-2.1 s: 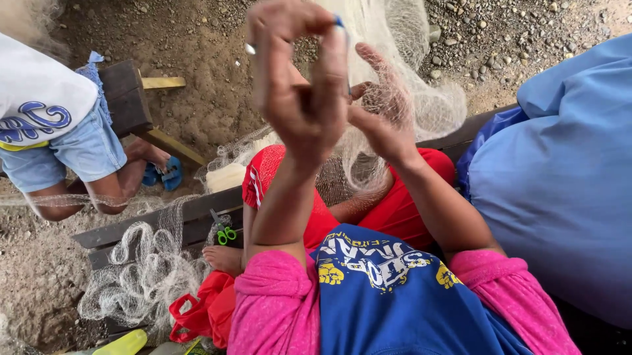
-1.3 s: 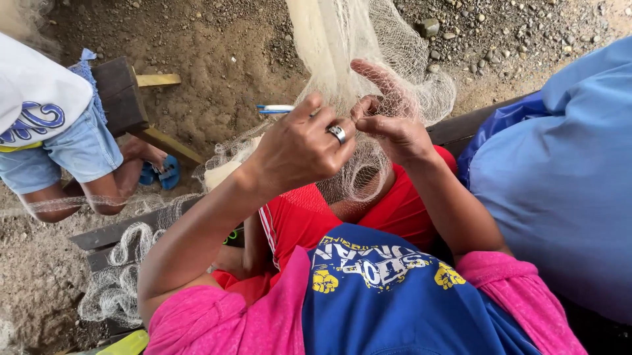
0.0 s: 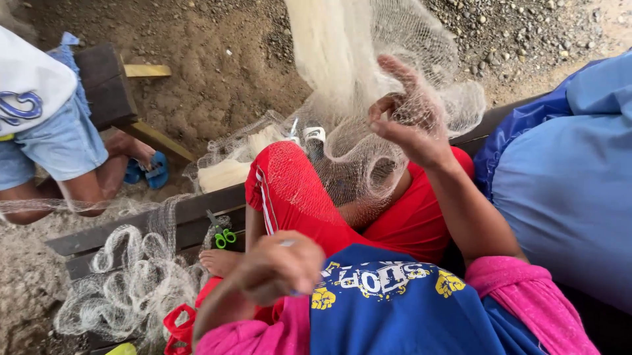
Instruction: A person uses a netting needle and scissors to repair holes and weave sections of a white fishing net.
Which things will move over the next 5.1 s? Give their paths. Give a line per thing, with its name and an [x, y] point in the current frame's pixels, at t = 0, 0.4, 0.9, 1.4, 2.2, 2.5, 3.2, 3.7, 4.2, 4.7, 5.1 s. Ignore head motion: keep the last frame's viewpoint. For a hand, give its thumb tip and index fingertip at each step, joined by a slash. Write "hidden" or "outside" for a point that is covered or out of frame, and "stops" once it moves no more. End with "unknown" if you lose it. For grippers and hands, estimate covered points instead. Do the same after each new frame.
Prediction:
blue netting needle: [296, 292] [312, 204] hidden hidden [355, 152] [364, 148] [387, 140] [399, 116] [415, 85] [414, 130] [346, 163]
white fishing net: [370, 94] [371, 87] [374, 80] [380, 81] [384, 79] [388, 78] [405, 78] [418, 70] [436, 75] [413, 64] [400, 71]
left hand: [297, 283]/[307, 286] [312, 210]/[321, 193] [357, 211]/[362, 195] [369, 220]/[389, 209] [358, 153]/[377, 142] [364, 150]/[383, 141] [377, 145]/[382, 139] [384, 107]/[383, 107] [429, 56]/[429, 8] [391, 121]/[419, 109] [418, 187]/[414, 190]
right hand: [370, 120]/[384, 61] [376, 123]/[393, 62] [367, 129]/[367, 102] [367, 140]/[366, 117] [388, 141]/[408, 74] [387, 141]/[409, 73] [379, 141]/[422, 76] [369, 116]/[377, 98] [389, 107]/[407, 53] [400, 120]/[406, 53] [385, 129]/[401, 59]

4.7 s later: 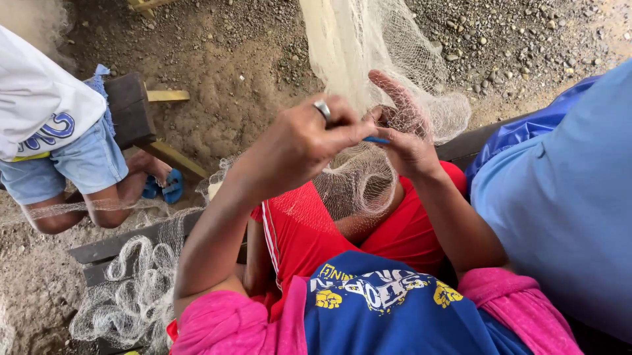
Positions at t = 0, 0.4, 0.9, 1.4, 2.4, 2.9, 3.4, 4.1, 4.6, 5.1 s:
blue netting needle: [369, 139] [314, 169] [272, 275] hidden hidden hidden hidden hidden [386, 255] [377, 238]
white fishing net: [380, 84] [368, 90] [355, 102] [360, 109] [368, 112] [361, 114] [372, 112] [386, 104] [380, 106] [373, 104]
left hand: [351, 132]/[371, 120] [380, 191]/[376, 194] [277, 280]/[290, 281] [350, 233]/[360, 217] [352, 235]/[374, 221] [362, 245]/[385, 232] [371, 254]/[394, 242] [377, 274]/[399, 264] [373, 261]/[386, 243] [360, 243]/[377, 232]
right hand: [369, 133]/[376, 75] [357, 141]/[369, 80] [357, 142]/[360, 105] [349, 155]/[353, 115] [359, 161]/[366, 120] [357, 164]/[373, 117] [368, 159]/[412, 111] [401, 152]/[395, 145] [403, 142]/[433, 95] [384, 146]/[415, 91]

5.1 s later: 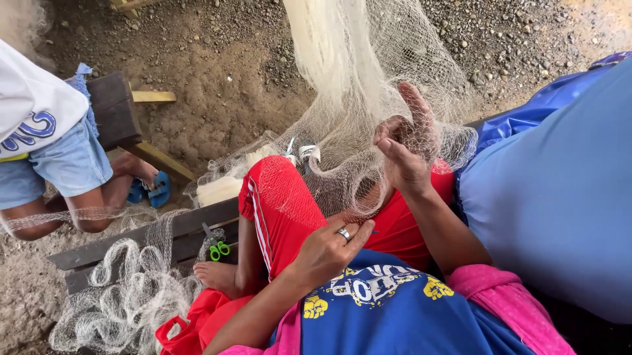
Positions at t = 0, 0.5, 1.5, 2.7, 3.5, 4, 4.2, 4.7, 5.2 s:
blue netting needle: [371, 231] [350, 168] [381, 128] [373, 115] [348, 38] [335, 161] [351, 177] hidden hidden
white fishing net: [365, 99] [366, 100] [369, 88] [377, 79] [374, 92] [365, 87] [356, 94] [347, 103] [344, 100]
left hand: [355, 236]/[371, 224] [324, 172]/[344, 153] [371, 134]/[378, 129] [370, 120]/[372, 114] [335, 47]/[340, 39] [378, 175]/[387, 181] [386, 221]/[388, 231] [325, 213]/[329, 197] [358, 215]/[370, 207]
right hand: [377, 139]/[406, 86] [374, 137]/[408, 83] [369, 136]/[409, 84] [362, 121]/[374, 106] [363, 121]/[374, 68] [367, 129]/[376, 75] [356, 133]/[364, 94] [359, 139]/[371, 88] [355, 137]/[368, 93]

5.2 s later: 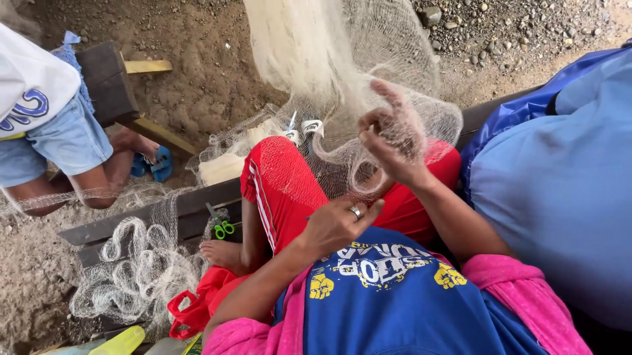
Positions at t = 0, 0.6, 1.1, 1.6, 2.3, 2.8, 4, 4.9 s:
blue netting needle: hidden hidden hidden hidden [315, 214] [319, 217] [326, 64] [339, 118]
white fishing net: [351, 89] [358, 89] [367, 89] [373, 90] [356, 91] [355, 88] [393, 68] [373, 76]
left hand: [361, 207]/[372, 198] [353, 202]/[370, 190] [363, 222]/[390, 209] [365, 230]/[383, 210] [365, 214]/[379, 199] [370, 215]/[385, 202] [361, 77]/[367, 84] [387, 146]/[385, 151]
right hand: [361, 130]/[378, 81] [373, 123]/[389, 78] [380, 115]/[379, 117] [386, 124]/[392, 101] [367, 136]/[364, 105] [359, 131]/[370, 95] [394, 101]/[391, 100] [373, 121]/[357, 124]

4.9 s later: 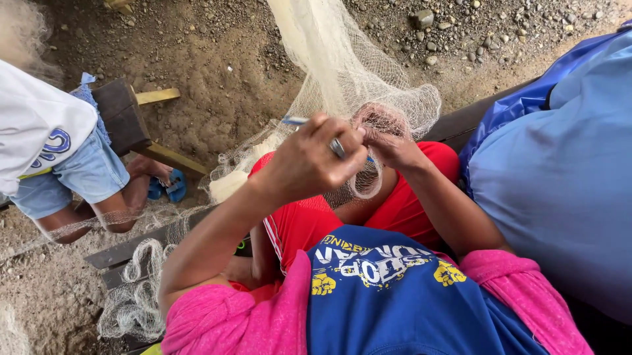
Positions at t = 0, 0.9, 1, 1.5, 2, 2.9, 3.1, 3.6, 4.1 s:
blue netting needle: [316, 131] [448, 246] [465, 261] [555, 339] [577, 345] outside outside [338, 152] [308, 135]
white fishing net: [351, 87] [351, 91] [350, 92] [355, 99] [355, 105] [369, 110] [365, 109] [356, 97] [338, 87]
left hand: [364, 153]/[363, 158] [490, 307]/[513, 330] [491, 308]/[515, 331] [528, 301]/[554, 324] [548, 303]/[576, 331] [577, 329]/outside [574, 315]/[612, 354] [317, 159]/[330, 145] [296, 142]/[309, 133]
right hand: [356, 130]/[342, 134] [381, 112]/[378, 110] [380, 114]/[379, 114] [377, 126]/[389, 95] [361, 145]/[376, 111] [394, 146]/[421, 114] [385, 147]/[415, 109] [358, 141]/[370, 93] [339, 134]/[364, 83]

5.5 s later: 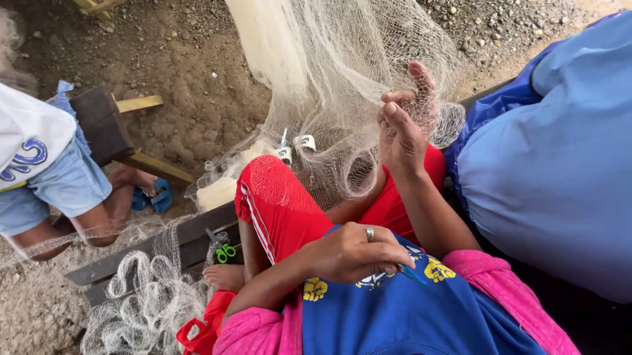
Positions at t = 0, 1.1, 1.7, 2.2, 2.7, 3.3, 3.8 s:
blue netting needle: [407, 271] [467, 293] [519, 323] [532, 319] [529, 316] [546, 339] [558, 349]
white fishing net: [346, 89] [346, 81] [352, 96] [357, 99] [357, 97] [353, 100] [353, 100]
left hand: [394, 269]/[411, 260] [454, 289]/[473, 285] [494, 311]/[520, 307] [505, 308]/[534, 303] [504, 309]/[532, 303] [519, 327]/[549, 326] [527, 332]/[557, 333]
right hand: [387, 103]/[414, 66] [405, 74]/[383, 66] [417, 95]/[400, 101] [425, 110]/[406, 106] [418, 122]/[415, 115] [393, 137]/[394, 130] [399, 143]/[410, 127]

